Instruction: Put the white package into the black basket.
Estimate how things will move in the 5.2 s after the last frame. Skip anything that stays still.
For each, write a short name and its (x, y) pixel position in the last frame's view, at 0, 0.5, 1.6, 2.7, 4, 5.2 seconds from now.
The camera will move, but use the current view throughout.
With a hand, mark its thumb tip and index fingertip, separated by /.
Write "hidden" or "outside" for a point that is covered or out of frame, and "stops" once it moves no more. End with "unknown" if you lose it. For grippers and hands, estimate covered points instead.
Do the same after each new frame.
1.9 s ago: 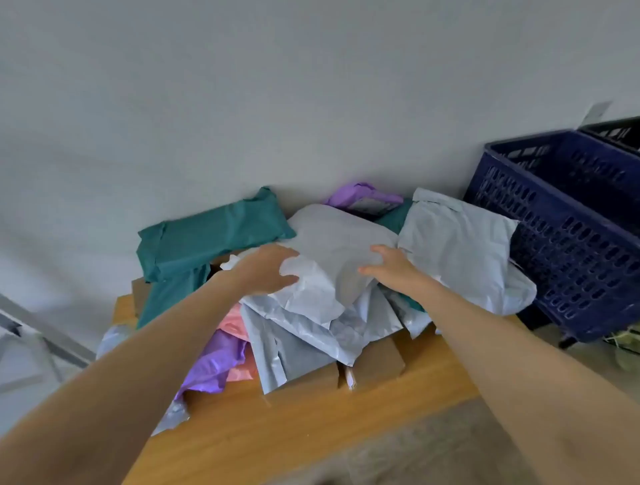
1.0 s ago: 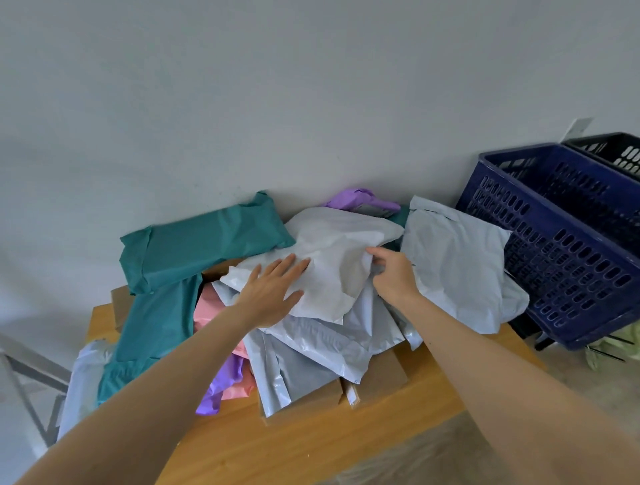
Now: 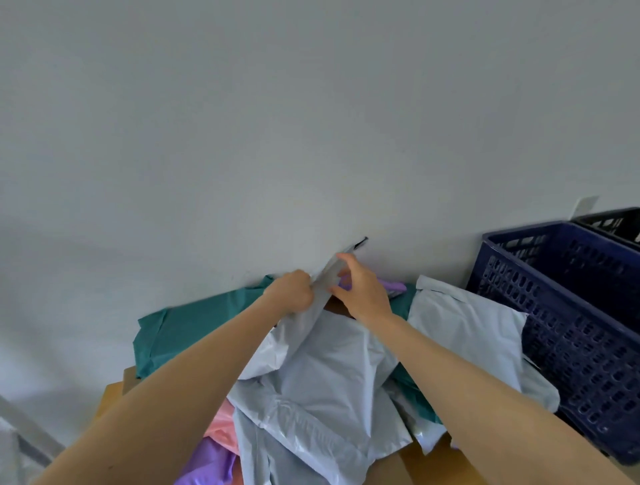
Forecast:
white mailer bag with shipping label: (308, 310) (310, 261) (276, 271) (288, 252) (266, 240) outside
left hand: (304, 286)/(300, 293) (288, 236)/(292, 254) (216, 260)/(224, 252) (271, 204)/(257, 208) (207, 229)/(204, 206) (619, 390)/(582, 340)
right hand: (326, 285)/(335, 255) (325, 293)/(345, 269) (326, 284)/(335, 256) (318, 211)/(310, 155) (327, 243)/(343, 202) outside

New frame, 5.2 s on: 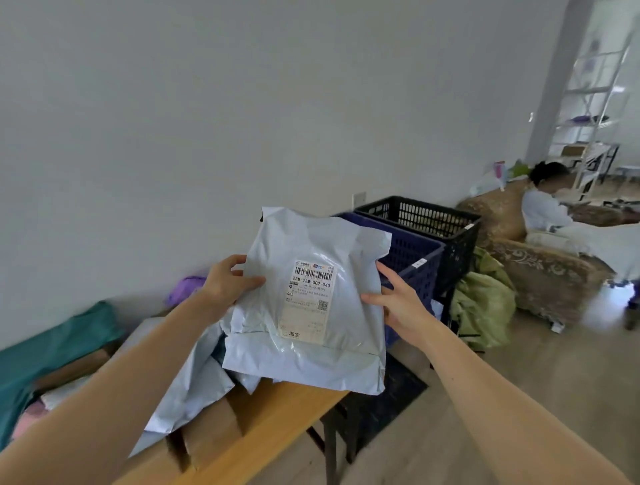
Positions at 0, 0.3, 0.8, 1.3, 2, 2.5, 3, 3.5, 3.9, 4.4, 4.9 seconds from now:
white mailer bag with shipping label: (313, 300) (375, 297) (425, 253) (456, 223) (460, 188) (430, 207) (414, 230) (407, 243) (408, 239) (404, 246) (404, 248)
left hand: (265, 280)/(257, 263) (324, 277)/(316, 261) (385, 239)/(377, 229) (424, 214)/(415, 208) (428, 194)/(420, 186) (401, 216)/(394, 211) (394, 236)/(379, 237) (391, 248)/(378, 251) (395, 241)/(385, 234) (397, 248)/(387, 242) (396, 251)/(387, 246)
right hand: (359, 300)/(369, 264) (414, 300)/(426, 263) (457, 262)/(472, 238) (484, 227)/(493, 209) (471, 194)/(467, 179) (440, 210)/(431, 198) (420, 229)/(412, 221) (413, 239)/(403, 234) (402, 239)/(395, 232) (399, 247)/(392, 239) (399, 247)/(392, 242)

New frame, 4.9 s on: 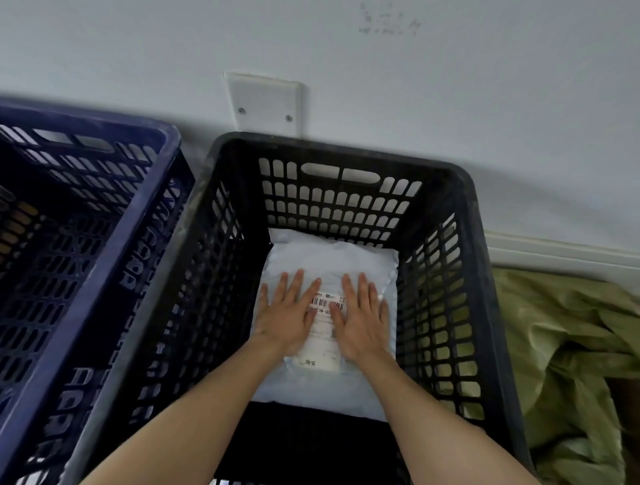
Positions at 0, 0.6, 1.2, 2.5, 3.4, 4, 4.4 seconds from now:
white mailer bag with shipping label: (325, 322) (315, 347) (315, 347) hidden hidden hidden hidden
left hand: (314, 305)/(316, 274) (261, 260)/(263, 231) outside outside outside outside outside
right hand: (335, 301)/(350, 272) (315, 271)/(331, 241) outside outside outside outside outside

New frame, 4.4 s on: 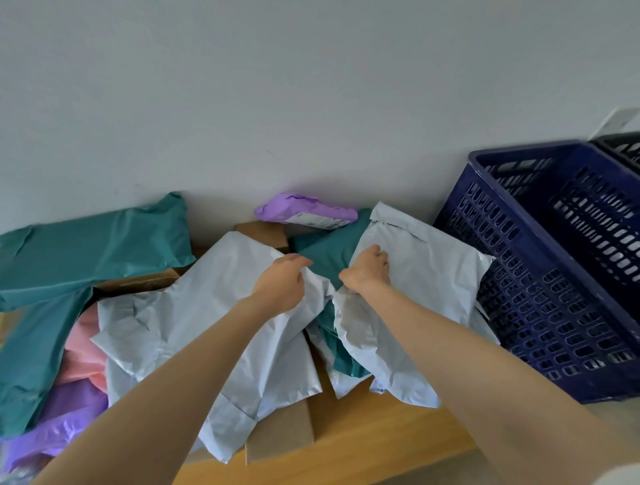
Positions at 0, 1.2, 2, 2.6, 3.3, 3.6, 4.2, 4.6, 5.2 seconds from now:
white mailer bag with red handwriting: (412, 295) (533, 321) (578, 280) (460, 274) (407, 313) (443, 338) outside outside outside
left hand: (295, 268)/(309, 256) (413, 324)/(412, 300) (444, 311)/(445, 310) (370, 301)/(357, 268) (302, 335)/(289, 293) (337, 350)/(331, 296) (565, 383)/(562, 330) outside outside
right hand: (346, 276)/(372, 253) (579, 280)/(575, 248) outside (582, 284)/(578, 216) (529, 371)/(558, 291) (572, 420)/(622, 332) outside outside outside

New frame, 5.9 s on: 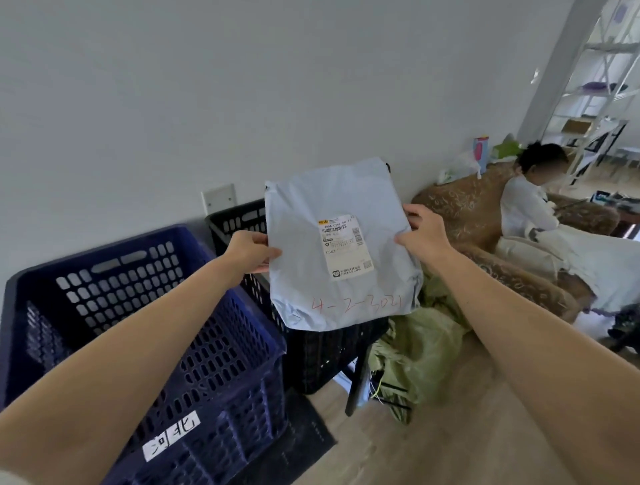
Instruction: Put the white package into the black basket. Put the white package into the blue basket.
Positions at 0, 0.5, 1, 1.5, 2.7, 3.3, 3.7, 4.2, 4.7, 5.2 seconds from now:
white mailer bag with red handwriting: (340, 247) (325, 218) (305, 242) (297, 271) (293, 289) (294, 293) (294, 286) (308, 268) stops
left hand: (280, 252)/(279, 244) (277, 234)/(279, 226) (259, 258)/(264, 251) (262, 274)/(249, 270) (284, 276)/(271, 264) (285, 277)/(270, 267) (280, 280)/(269, 265) (282, 265)/(270, 251) (252, 282)/(229, 263) (53, 434)/(2, 408)
right hand: (396, 239)/(402, 209) (366, 207)/(360, 189) (330, 229)/(322, 217) (319, 252)/(310, 247) (298, 268)/(292, 251) (294, 271)/(290, 256) (299, 262)/(294, 251) (306, 251)/(297, 241) (275, 259)/(260, 250) (135, 340)/(106, 328)

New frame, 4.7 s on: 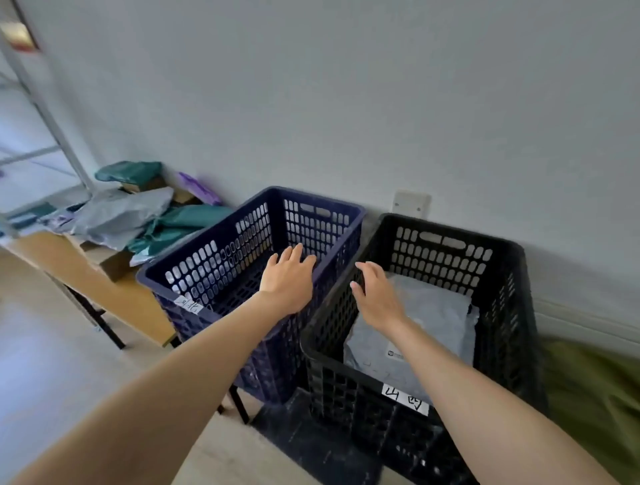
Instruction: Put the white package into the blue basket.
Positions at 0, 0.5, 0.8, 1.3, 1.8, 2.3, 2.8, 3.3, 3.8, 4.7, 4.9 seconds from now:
white mailer bag with folded flap: (122, 212) (122, 212) (122, 212) (122, 212) (122, 212) (122, 212) (122, 201) (112, 183) (99, 171) (95, 145) (92, 144)
left hand: (307, 274)/(311, 248) (151, 250)/(157, 226) (62, 235)/(66, 211) outside (27, 221)/(35, 208) (85, 221)/(95, 211) (104, 207)/(116, 202) (97, 182)/(103, 169) (84, 171)/(80, 166) (63, 141)/(65, 143) (59, 140)/(59, 138)
right hand: (353, 278)/(357, 261) (212, 243)/(217, 228) (120, 225)/(126, 209) (69, 225)/(77, 209) (94, 222)/(96, 209) (127, 215)/(127, 209) (129, 203)/(131, 204) (110, 164)/(113, 167) (93, 150)/(97, 152) (94, 156)/(123, 150) (87, 155)/(120, 154)

